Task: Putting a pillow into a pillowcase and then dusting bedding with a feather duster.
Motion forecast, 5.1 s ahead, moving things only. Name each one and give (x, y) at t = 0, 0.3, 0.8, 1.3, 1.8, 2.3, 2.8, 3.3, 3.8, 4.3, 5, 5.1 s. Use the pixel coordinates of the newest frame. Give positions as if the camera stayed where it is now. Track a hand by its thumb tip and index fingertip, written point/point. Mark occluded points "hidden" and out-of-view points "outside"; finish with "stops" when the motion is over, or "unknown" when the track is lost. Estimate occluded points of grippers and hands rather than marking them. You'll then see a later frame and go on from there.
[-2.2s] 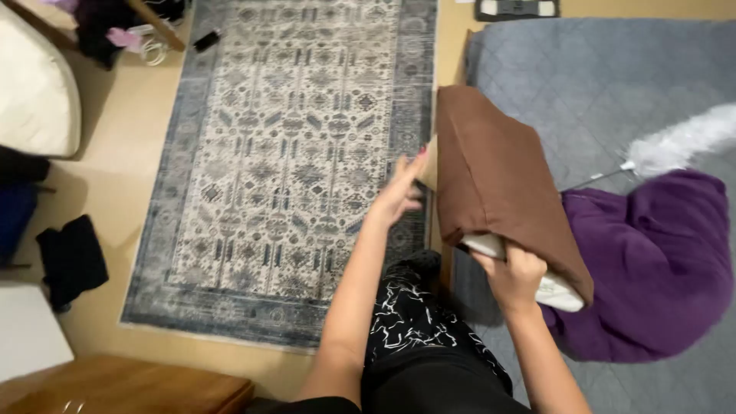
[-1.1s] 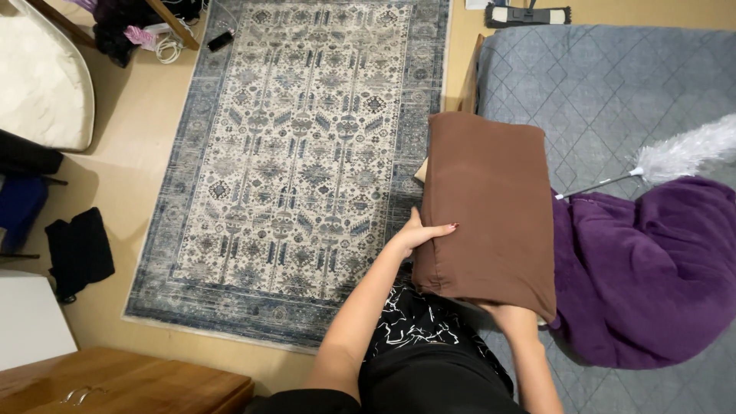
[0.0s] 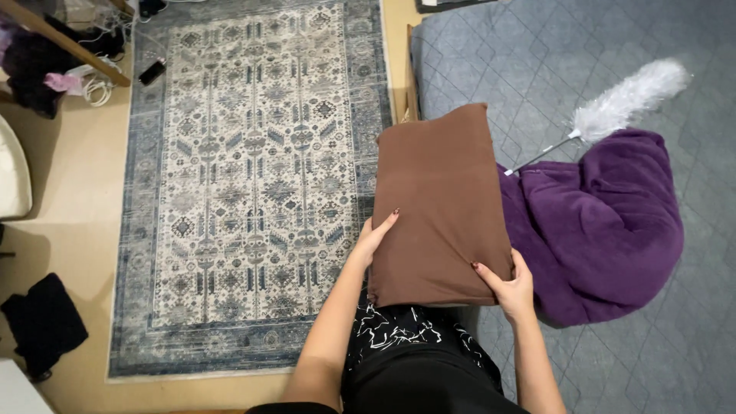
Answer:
pillow in brown pillowcase: (439, 209) (466, 198) (486, 215) (484, 201) (487, 187) (492, 184) (497, 187) (507, 169) (519, 161) stops
left hand: (395, 214)/(382, 218) (411, 209)/(409, 200) (430, 191)/(426, 192) (448, 149)/(437, 159) (441, 153)/(432, 159) (449, 154)/(441, 159) (451, 171)/(440, 171) (460, 227)/(485, 178) (484, 236)/(515, 181) (487, 252)/(526, 206) (502, 209)/(550, 180) (503, 206)/(552, 184)
right hand: (477, 266)/(491, 244) (491, 273)/(513, 248) (492, 289)/(528, 280) (527, 196)/(554, 211) (528, 197)/(554, 210) (538, 193)/(558, 203) (501, 274)/(504, 273) (528, 271)/(516, 262) (520, 272)/(525, 260) (517, 264)/(540, 249) (519, 237)/(546, 235) (514, 236)/(545, 237)

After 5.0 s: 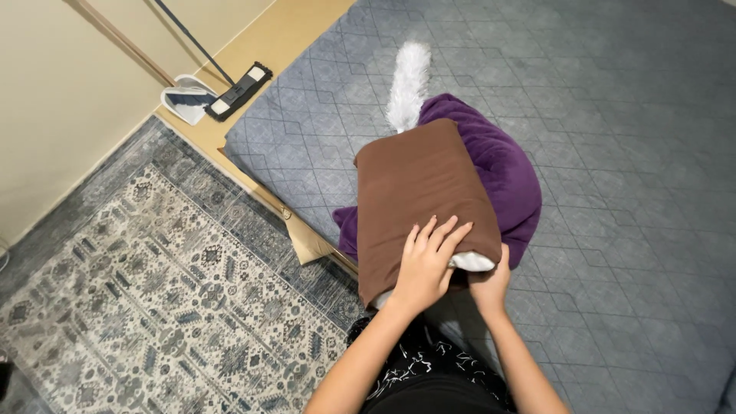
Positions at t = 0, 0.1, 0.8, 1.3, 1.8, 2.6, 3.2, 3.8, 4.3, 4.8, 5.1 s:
pillow in brown pillowcase: (422, 209) (422, 211) (424, 212) (425, 203) (424, 204) (423, 206) (408, 202) (417, 199) (427, 211) (399, 208) (371, 213)
left hand: (452, 266)/(468, 225) (451, 263)/(472, 226) (467, 290)/(464, 235) (439, 274)/(460, 249) (420, 250)/(438, 218) (440, 307)/(439, 297) (405, 263)/(398, 263) (417, 237)/(416, 228) (414, 232)/(419, 221) (406, 247)/(402, 236) (416, 268)/(392, 254)
right hand: (471, 259)/(486, 242) (467, 261)/(487, 244) (468, 296)/(466, 304) (454, 311)/(455, 301) (462, 295)/(462, 288) (466, 270)/(449, 274) (443, 269)/(429, 271) (446, 271)/(447, 263) (449, 275)/(452, 266) (410, 270)/(412, 273) (383, 269)/(389, 267)

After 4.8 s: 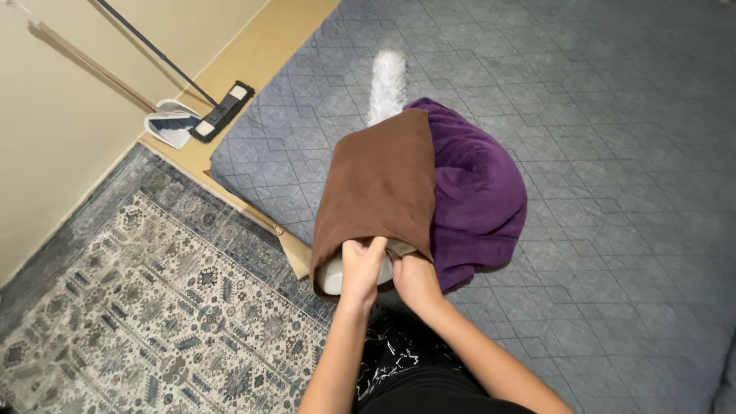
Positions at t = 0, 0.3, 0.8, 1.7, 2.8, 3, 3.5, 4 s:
pillow in brown pillowcase: (377, 195) (350, 202) (350, 201) (371, 196) (399, 188) (396, 187) (410, 178) (408, 173)
left hand: (384, 232)/(380, 221) (396, 252)/(371, 240) (374, 239)/(367, 246) (389, 227)/(390, 221) (404, 217)/(400, 211) (398, 217)/(391, 213) (420, 250)/(408, 240) (374, 232)/(369, 215)
right hand: (395, 257)/(398, 260) (368, 258)/(374, 256) (383, 226)/(386, 217) (364, 264)/(387, 232) (377, 258)/(426, 223) (385, 245)/(427, 211) (423, 204)/(445, 188) (396, 203)/(428, 184)

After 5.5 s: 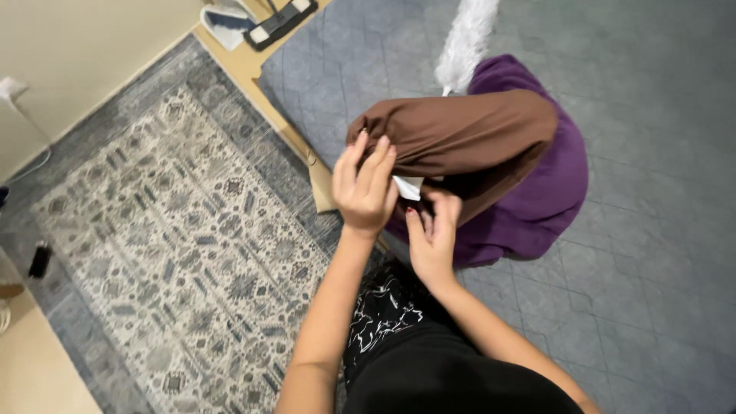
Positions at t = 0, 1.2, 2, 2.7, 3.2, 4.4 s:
pillow in brown pillowcase: (457, 149) (452, 131) (495, 139) (448, 115) (451, 117) (456, 150)
left hand: (386, 166)/(389, 147) (402, 207)/(396, 201) (420, 216)/(418, 189) (500, 123)/(483, 55) (467, 117)/(441, 84) (400, 168)/(402, 113)
right hand: (411, 212)/(427, 190) (402, 208)/(408, 192) (481, 218)/(475, 190) (498, 148)/(499, 132) (512, 130)/(519, 126) (523, 146)/(512, 102)

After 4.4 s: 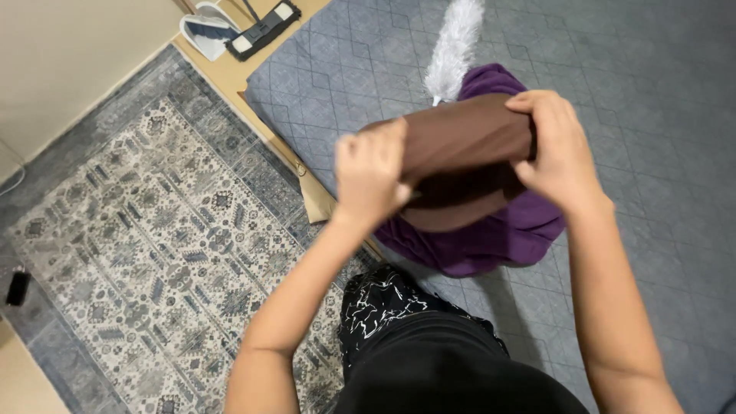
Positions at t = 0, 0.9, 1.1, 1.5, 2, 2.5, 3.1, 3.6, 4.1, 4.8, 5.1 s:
pillow in brown pillowcase: (454, 155) (443, 167) (441, 166) (438, 164) (441, 165) (445, 157) (452, 164) (455, 163) (454, 159) (449, 177) (441, 183)
left hand: (397, 174)/(399, 119) (449, 253)/(420, 249) (441, 252)/(423, 243) (420, 236)/(414, 231) (393, 249)/(369, 245) (403, 273)/(406, 263) (406, 283)/(405, 266) (398, 268)/(402, 262) (400, 270)/(405, 272) (412, 291)/(416, 297) (421, 314)/(410, 315)
right hand: (523, 150)/(511, 107) (501, 247)/(547, 229) (512, 252)/(545, 239) (525, 238)/(518, 236) (520, 254)/(506, 247) (546, 239)/(524, 234) (533, 257)/(521, 254) (471, 256)/(457, 255) (470, 244)/(458, 248) (529, 252)/(519, 248) (531, 256)/(524, 245)

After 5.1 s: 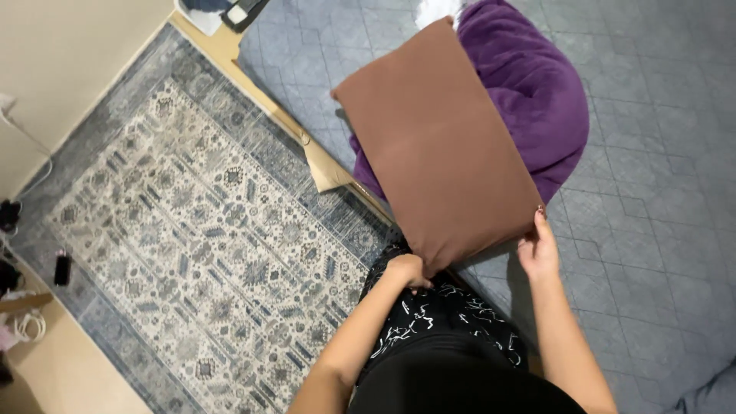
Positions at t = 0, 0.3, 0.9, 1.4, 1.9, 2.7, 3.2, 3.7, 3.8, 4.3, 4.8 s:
pillow in brown pillowcase: (438, 147) (442, 162) (451, 154) (588, 195) (557, 179) (568, 103) (556, 105) (544, 134) (532, 132) (528, 125) (525, 119)
white feather duster: (436, 12) (436, 12) (436, 12) (436, 12) (465, 2) outside (667, 57) (515, 124) (605, 156) (509, 120) (646, 151)
left hand: (429, 283)/(418, 285) (396, 241)/(394, 226) (351, 126)/(371, 141) (402, 79)/(402, 80) (443, 111)/(429, 105) (447, 99)/(451, 108) (516, 159)/(508, 135) (437, 114)/(429, 114) (436, 119)/(428, 120) (427, 118)/(418, 120) (426, 115)/(421, 116)
right hand: (538, 213)/(531, 203) (539, 228)/(532, 221) (501, 217)/(507, 212) (674, 261)/(697, 259) (655, 249)/(655, 248) (664, 111)/(703, 99) (567, 143)/(578, 127) (524, 228)/(524, 223) (560, 261)/(556, 257) (522, 245)/(525, 234) (552, 255)/(552, 251)

